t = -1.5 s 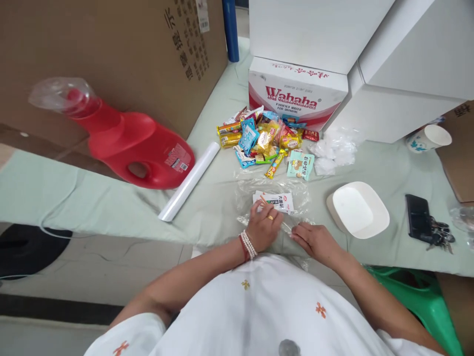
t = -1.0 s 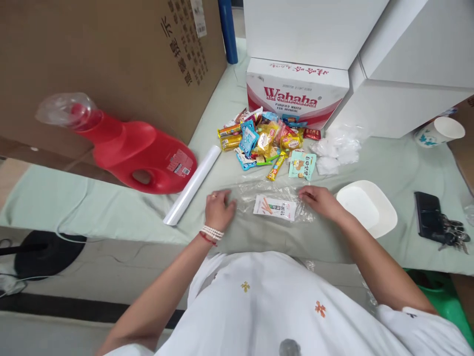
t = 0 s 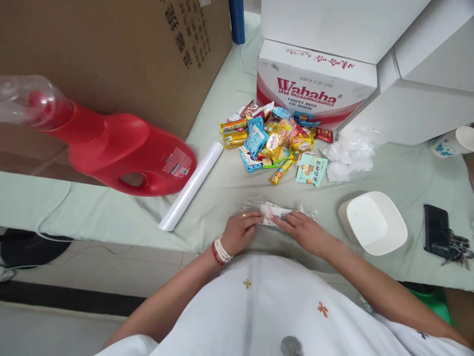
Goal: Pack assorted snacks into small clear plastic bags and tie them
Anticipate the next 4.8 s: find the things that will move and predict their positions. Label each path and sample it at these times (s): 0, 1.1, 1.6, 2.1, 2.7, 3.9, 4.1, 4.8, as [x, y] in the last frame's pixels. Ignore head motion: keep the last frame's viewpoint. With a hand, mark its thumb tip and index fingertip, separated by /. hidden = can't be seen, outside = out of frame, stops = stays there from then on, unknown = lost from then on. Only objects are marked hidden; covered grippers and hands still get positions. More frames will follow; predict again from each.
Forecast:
white printed snack packet: [276, 214] [281, 216] [278, 209] [394, 205] [363, 220] stops
clear plastic bag: [276, 213] [288, 217] [279, 209] [396, 206] [363, 220] stops
clear plastic bag: hidden hidden hidden hidden hidden [283, 204] [275, 202] [274, 201]
left hand: [253, 221]/[263, 221] [279, 224]/[284, 217] [268, 218]/[273, 218] [258, 205]/[257, 205] [250, 217]/[245, 218] [281, 208]/[274, 202] [258, 192]/[252, 195] [261, 191]/[253, 200]
right hand: [290, 229]/[272, 223] [309, 222]/[308, 224] [271, 232]/[269, 210] [388, 209]/[385, 205] [368, 160]/[372, 174] [286, 205]/[286, 205] [301, 202]/[300, 204] [270, 215]/[263, 215]

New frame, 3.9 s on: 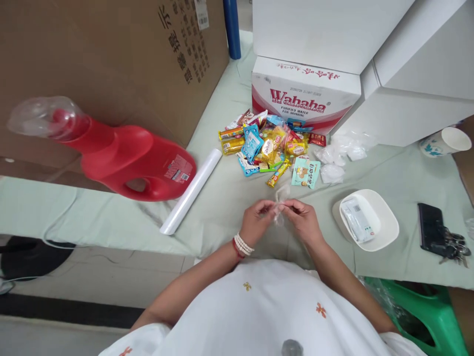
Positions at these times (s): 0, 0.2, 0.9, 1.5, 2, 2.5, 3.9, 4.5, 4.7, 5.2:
clear plastic bag: [279, 206] [271, 204] [270, 203] [268, 201] [284, 201] [290, 204] [296, 206] [290, 209] [283, 202] [294, 220]
left hand: [277, 209]/[271, 204] [255, 195]/[249, 198] [258, 193]/[251, 203] [257, 205]/[247, 197] [258, 207]/[253, 205] [267, 205]/[261, 209] [272, 221]/[268, 214] [261, 211]/[254, 210] [266, 218]/[256, 204] [236, 192]/[235, 194]
right hand: [282, 206]/[282, 207] [296, 204]/[296, 206] [267, 217]/[260, 217] [267, 215]/[270, 216] [285, 222]/[286, 224] [292, 225]/[294, 230] [287, 221]/[287, 219] [296, 216]/[291, 217] [286, 212]/[287, 213] [305, 231]/[305, 233]

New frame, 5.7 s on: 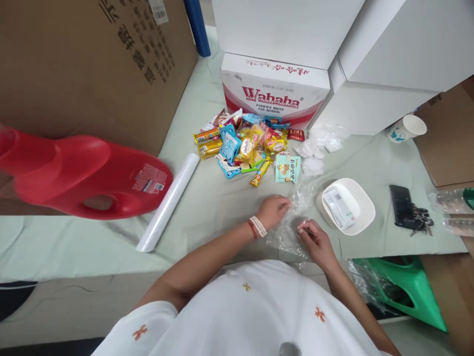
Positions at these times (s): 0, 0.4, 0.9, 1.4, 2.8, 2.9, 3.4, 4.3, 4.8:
clear plastic bag: [295, 216] [262, 203] [254, 212] [255, 220] [250, 211] [250, 213] [241, 217] [261, 214] [260, 204]
yellow snack packet: [247, 145] [247, 145] [247, 145] [248, 148] [254, 218] [254, 218] [247, 219] [260, 214] [264, 202]
left hand: [290, 205]/[288, 210] [222, 215]/[215, 212] [226, 227]/[237, 215] [239, 230]/[236, 213] [232, 207]/[218, 186] [231, 209]/[221, 187] [218, 215]/[219, 215] [253, 218]/[258, 212] [268, 221]/[269, 221]
right hand: [298, 229]/[298, 232] [294, 234]/[294, 236] [287, 240]/[274, 237] [248, 155]/[255, 153] [257, 191]/[256, 179] [251, 190]/[250, 185] [254, 230]/[243, 229] [280, 214]/[284, 203] [279, 213]/[270, 206]

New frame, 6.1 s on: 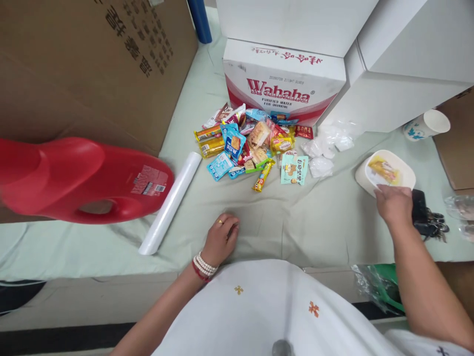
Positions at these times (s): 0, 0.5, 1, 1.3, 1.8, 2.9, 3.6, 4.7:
white printed snack packet: [378, 178] [385, 170] stops
clear plastic bag: [385, 170] [391, 161] stops
yellow snack packet: [385, 170] [391, 161] stops
white square bowl: [386, 173] [392, 165] stops
clear plastic bag: hidden [326, 153] [286, 196] [266, 195] [257, 205] [255, 214] [253, 217] [256, 199]
left hand: [236, 225]/[240, 224] [235, 229]/[239, 226] [277, 198]/[273, 199] [247, 198]/[242, 200] [248, 203]/[244, 210] [258, 214]/[255, 219] [241, 216]/[233, 212] [216, 184]/[222, 193]
right hand: [375, 190]/[371, 189] [327, 152]/[328, 152] [297, 200]/[297, 198] [305, 190]/[304, 191] [260, 205]/[264, 207] [272, 261]/[275, 259] [250, 191]/[255, 194] [284, 190]/[281, 205]

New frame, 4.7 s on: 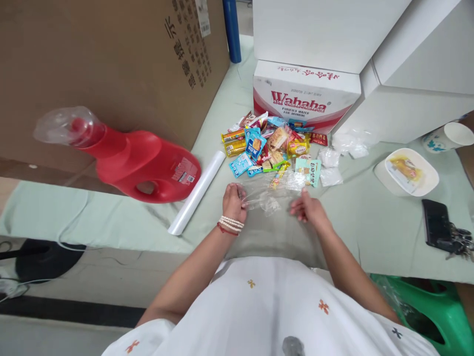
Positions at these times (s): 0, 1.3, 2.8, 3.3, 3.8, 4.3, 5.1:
clear plastic bag: [270, 195] [289, 222] [284, 211] [280, 212] [281, 218] [295, 215] [291, 211]
beige biscuit packet: [278, 137] [277, 137] [285, 219] [285, 219] [282, 217] [284, 216] [288, 210]
left hand: [237, 179]/[240, 187] [269, 237]/[271, 210] [253, 210]/[245, 199] [257, 209]/[256, 208] [248, 217]/[250, 221] [278, 213]/[283, 215] [284, 214]/[282, 222]
right hand: [297, 187]/[293, 203] [290, 151]/[282, 146] [298, 196]/[298, 193] [284, 204]/[280, 201] [289, 228]/[276, 224] [294, 234]/[282, 232] [286, 229]/[281, 211]

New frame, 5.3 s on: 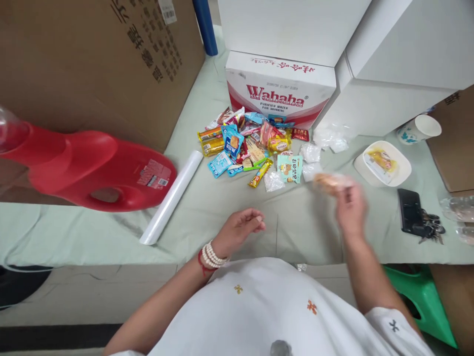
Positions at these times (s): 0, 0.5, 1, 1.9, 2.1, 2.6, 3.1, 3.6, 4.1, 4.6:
clear plastic bag: [335, 182] [384, 164] [376, 164] stops
beige biscuit packet: [328, 182] [385, 165] [376, 164] stops
clear plastic bag: [274, 181] [274, 181] [272, 178] [258, 190] [260, 197] [233, 214] [244, 211] [256, 220] [248, 215] [237, 219]
left hand: [263, 217]/[263, 220] [234, 228]/[232, 229] [241, 220]/[240, 221] [245, 196]/[247, 201] [247, 200]/[250, 203] [234, 191]/[235, 197] [243, 202]/[245, 209] [247, 208]/[246, 216] [241, 196]/[241, 205] [230, 189]/[232, 198]
right hand: [317, 200]/[313, 185] [382, 151]/[379, 150] [276, 180]/[275, 182] [290, 190]/[291, 193] [270, 196]/[271, 190] [259, 191]/[260, 195] [255, 197]/[256, 200] [262, 189]/[266, 195] [262, 204]/[265, 207] [263, 197]/[250, 201]

